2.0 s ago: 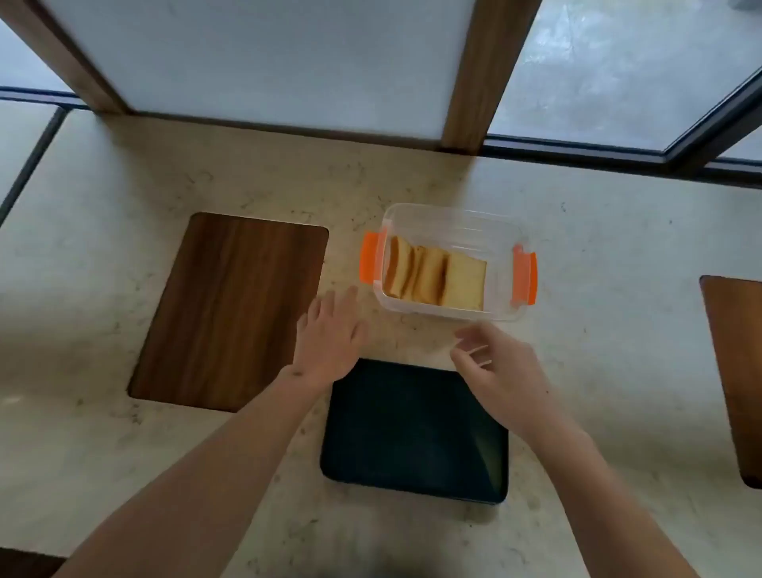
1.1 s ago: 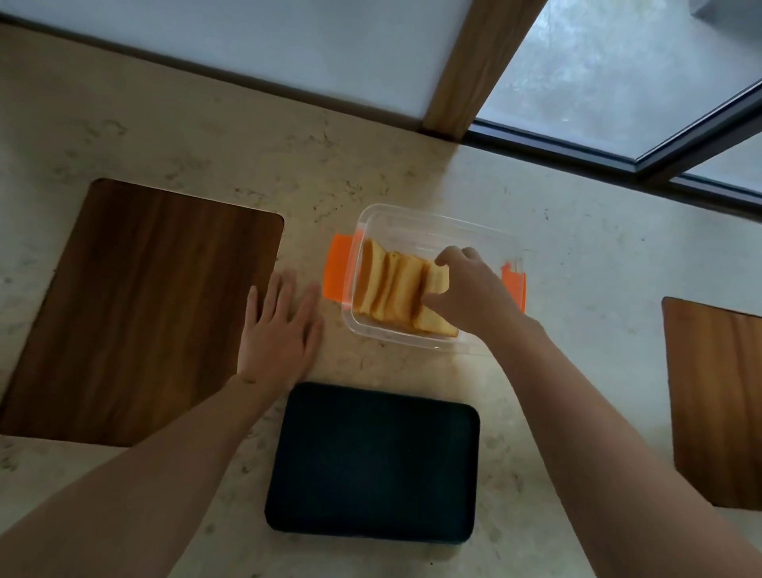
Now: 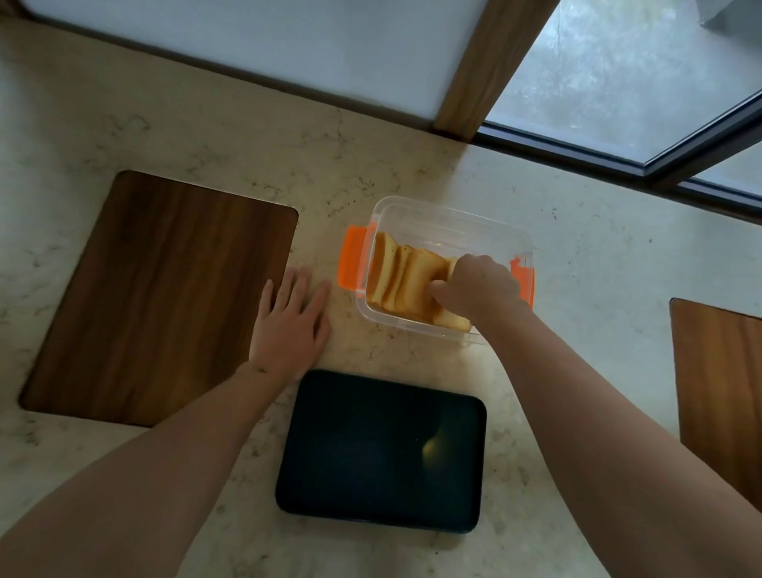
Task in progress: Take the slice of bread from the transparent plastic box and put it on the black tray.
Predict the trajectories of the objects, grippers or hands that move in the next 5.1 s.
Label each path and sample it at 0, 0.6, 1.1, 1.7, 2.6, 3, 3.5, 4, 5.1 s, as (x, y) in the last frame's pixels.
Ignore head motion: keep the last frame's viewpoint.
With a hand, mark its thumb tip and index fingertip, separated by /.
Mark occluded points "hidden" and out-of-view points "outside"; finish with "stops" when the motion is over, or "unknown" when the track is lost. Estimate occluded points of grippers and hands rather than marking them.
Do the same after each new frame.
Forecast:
slice of bread: (451, 298) (461, 294) (421, 336) (343, 434) (331, 440) stops
slice of bread: (421, 285) (421, 285) (421, 285) (421, 285) (421, 285) (428, 292) (450, 294) (463, 296) (369, 444)
left hand: (326, 311)/(322, 279) (319, 324)/(317, 290) stops
right hand: (441, 282)/(460, 291) (453, 278)/(465, 287) (454, 334)/(439, 353) (365, 435)/(371, 454) (404, 258)/(440, 276) (402, 272)/(453, 266) (443, 285)/(459, 290) (489, 287)/(486, 287) (395, 444)/(387, 447)

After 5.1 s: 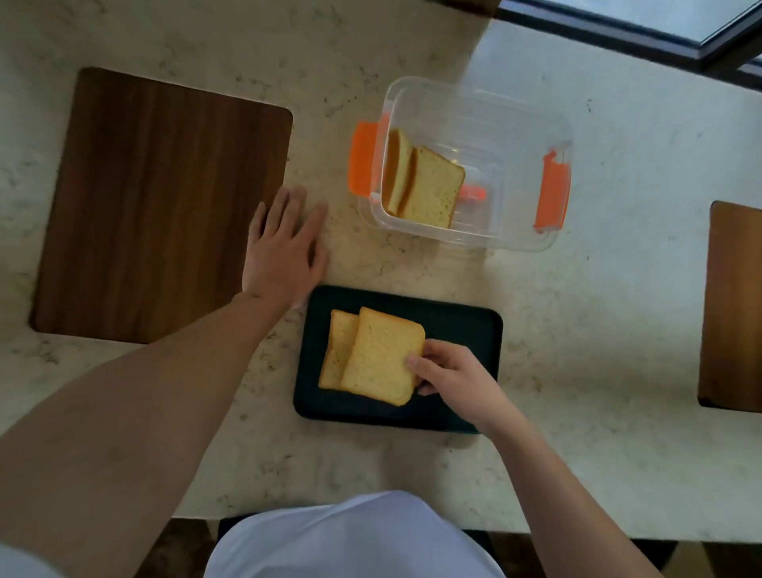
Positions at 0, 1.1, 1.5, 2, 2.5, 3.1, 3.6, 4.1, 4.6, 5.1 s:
slice of bread: (432, 188) (432, 188) (419, 188) (464, 192) (472, 193) (420, 359) stops
slice of bread: (396, 173) (396, 173) (396, 173) (396, 173) (396, 173) (396, 173) (396, 173) (400, 181) (434, 186) (464, 245)
right hand: (409, 357)/(401, 360) (427, 177)/(429, 187) (409, 177)/(425, 180) (486, 183)/(481, 162) (490, 196)/(496, 186) (438, 367)/(433, 358) (462, 239)/(457, 237) (385, 168)/(403, 181) (440, 183)/(444, 196) (492, 258)/(474, 249)

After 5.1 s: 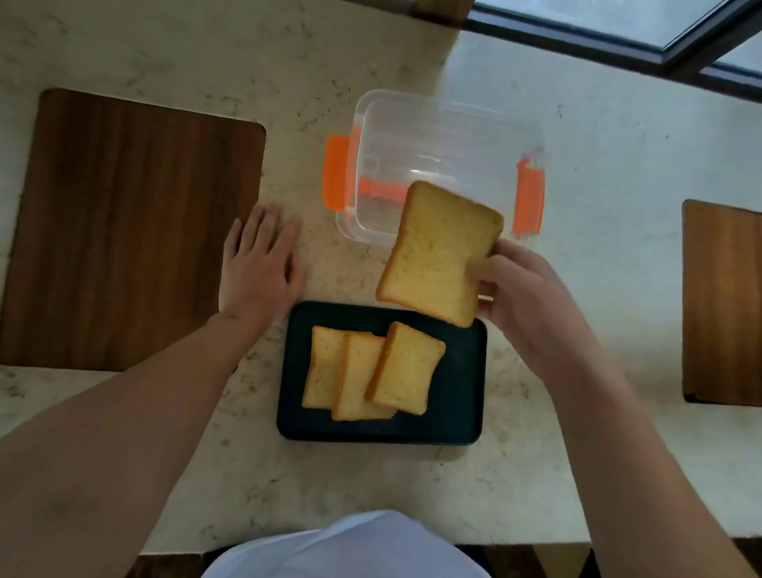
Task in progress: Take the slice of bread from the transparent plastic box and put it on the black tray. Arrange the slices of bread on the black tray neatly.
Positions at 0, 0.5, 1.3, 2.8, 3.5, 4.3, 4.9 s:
slice of bread: (323, 368) (323, 368) (323, 368) (313, 367) (308, 363) (312, 368) (312, 370)
slice of bread: (357, 377) (357, 377) (357, 377) (344, 366) (339, 367) (357, 371) (347, 377)
slice of bread: (406, 368) (406, 368) (406, 368) (406, 368) (406, 368) (397, 377) (388, 380)
slice of bread: (439, 254) (444, 367) (451, 374) stops
left hand: (295, 254)/(291, 216) (295, 255)/(291, 216) (294, 302)/(300, 281) (306, 368)/(296, 375) (300, 364)/(287, 362) (353, 420)/(344, 327) (353, 414)/(323, 317)
right hand: (468, 266)/(450, 257) (464, 377)/(457, 378) (426, 391)/(422, 380) (329, 406)/(336, 309) (328, 405)/(333, 310) (388, 406)/(400, 312) (381, 425)/(384, 324)

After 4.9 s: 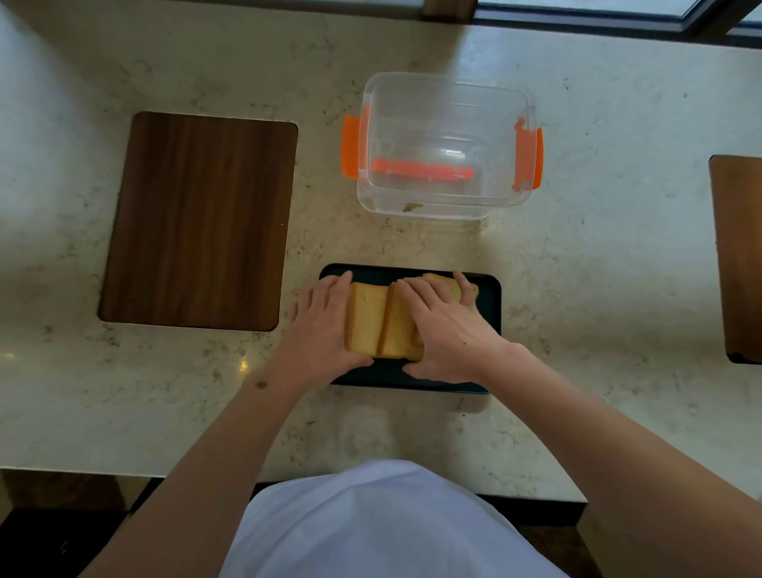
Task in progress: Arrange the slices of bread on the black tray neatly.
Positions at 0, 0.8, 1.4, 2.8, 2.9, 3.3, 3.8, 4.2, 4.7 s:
slice of bread: (338, 315) (336, 314) (336, 314) (336, 314) (336, 314) (338, 310) (332, 299) (332, 299) (345, 321)
slice of bread: (367, 319) (369, 318) (380, 317) (380, 317) (380, 317) (380, 317) (391, 325) (392, 325) (384, 324)
slice of bread: (404, 322) (401, 319) (405, 322) (429, 328) stops
slice of bread: (450, 304) (445, 311) (450, 312) (469, 325) (468, 326) (470, 317) (468, 321) (466, 325) (463, 330)
left hand: (376, 358)/(347, 274) (363, 349)/(356, 321) (409, 369)/(410, 358) (432, 363)/(435, 281) (429, 368)/(432, 283) (351, 337)/(336, 322) (376, 360)/(392, 272) (389, 360)/(405, 280) (362, 360)/(376, 271)
right hand: (401, 368)/(400, 279) (403, 355)/(412, 262) (441, 354)/(437, 272) (458, 364)/(456, 285) (456, 366)/(451, 286) (420, 370)/(416, 282) (431, 364)/(424, 286) (429, 365)/(422, 287) (440, 371)/(437, 283)

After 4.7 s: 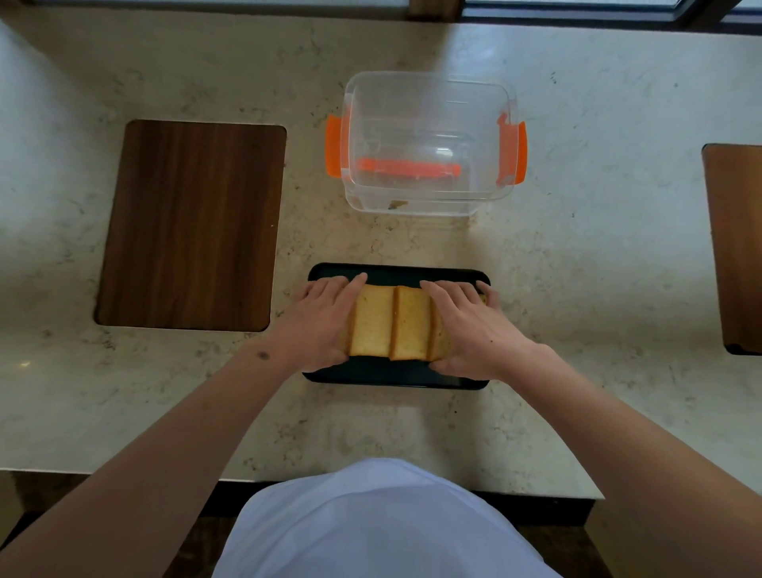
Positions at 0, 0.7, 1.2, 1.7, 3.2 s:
left hand: (353, 358)/(363, 269) (353, 363)/(373, 275) (360, 368)/(373, 277) (399, 361)/(421, 279) (379, 359)/(365, 274)
right hand: (429, 367)/(425, 280) (424, 365)/(419, 281) (443, 368)/(432, 279) (444, 368)/(438, 282) (420, 364)/(429, 275)

